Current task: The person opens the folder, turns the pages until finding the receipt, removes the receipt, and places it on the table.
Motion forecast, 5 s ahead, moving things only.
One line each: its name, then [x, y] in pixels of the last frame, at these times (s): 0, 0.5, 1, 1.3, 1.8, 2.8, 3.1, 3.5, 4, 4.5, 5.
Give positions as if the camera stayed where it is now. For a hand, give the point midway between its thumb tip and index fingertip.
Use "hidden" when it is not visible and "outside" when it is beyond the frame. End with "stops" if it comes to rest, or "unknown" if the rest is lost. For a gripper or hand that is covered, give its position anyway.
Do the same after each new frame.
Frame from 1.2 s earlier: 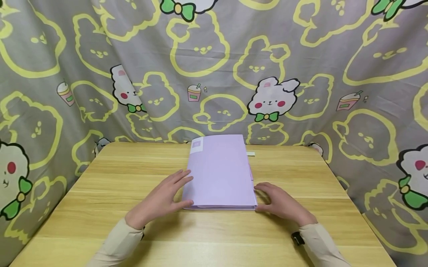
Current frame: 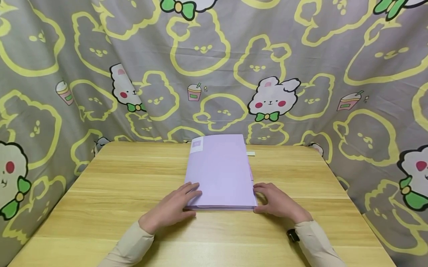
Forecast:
purple folder: [219, 171] [219, 171] [219, 170] [219, 168] [219, 164] [213, 155] [210, 150] [202, 149] [190, 159] [184, 157] [178, 156]
left hand: [199, 204] [198, 202] [197, 199] [196, 196] [195, 192] [190, 183] [188, 182] [185, 181] [180, 178] [175, 174] [167, 168]

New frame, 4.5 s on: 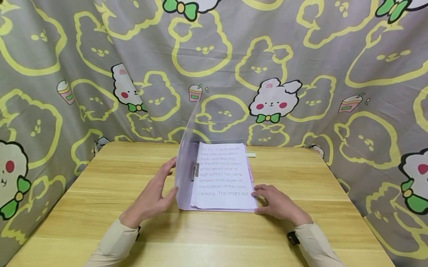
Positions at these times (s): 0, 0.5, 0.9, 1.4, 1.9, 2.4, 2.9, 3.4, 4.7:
purple folder: [185, 158] [179, 156] [173, 156] [169, 156] [165, 157] [161, 157] [158, 159] [155, 164] [152, 170]
left hand: [176, 174] [168, 169] [158, 165] [148, 162] [139, 162] [132, 164] [128, 166] [132, 173] [160, 193]

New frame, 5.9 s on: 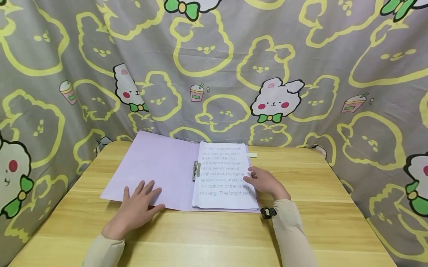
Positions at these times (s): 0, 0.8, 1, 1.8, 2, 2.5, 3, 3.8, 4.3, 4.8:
right hand: [247, 175] [247, 175] [247, 175] [250, 173] [249, 172] [244, 171] [241, 169] [233, 167] [228, 168] [223, 171]

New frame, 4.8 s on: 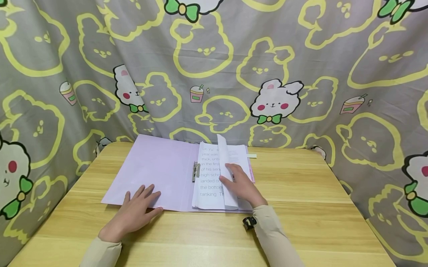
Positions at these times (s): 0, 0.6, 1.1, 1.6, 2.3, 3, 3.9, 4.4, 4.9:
white page with large text: [218, 174] [217, 173] [215, 173] [211, 174] [203, 175] [196, 175] [182, 177] [180, 174] [178, 174]
right hand: [223, 171] [219, 175] [215, 176] [213, 177] [208, 181] [203, 184] [195, 190] [191, 194] [189, 201]

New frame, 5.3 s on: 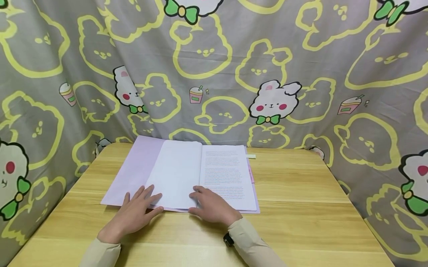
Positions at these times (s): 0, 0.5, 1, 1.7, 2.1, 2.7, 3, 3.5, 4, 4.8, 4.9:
right hand: [189, 204] [198, 194] [222, 183] [245, 184] [246, 185] [245, 186] [243, 185] [240, 182] [234, 180] [227, 179] [226, 180]

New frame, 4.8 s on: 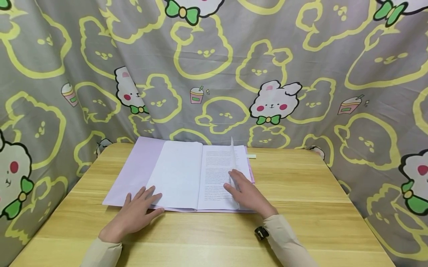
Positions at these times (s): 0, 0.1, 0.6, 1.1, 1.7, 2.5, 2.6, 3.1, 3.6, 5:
white page with small text: [220, 175] [220, 175] [219, 175] [218, 172] [215, 171] [209, 172] [209, 172] [206, 172] [201, 172] [182, 174]
right hand: [227, 179] [227, 179] [224, 181] [220, 181] [216, 183] [210, 185] [210, 185] [208, 188] [204, 192] [196, 203]

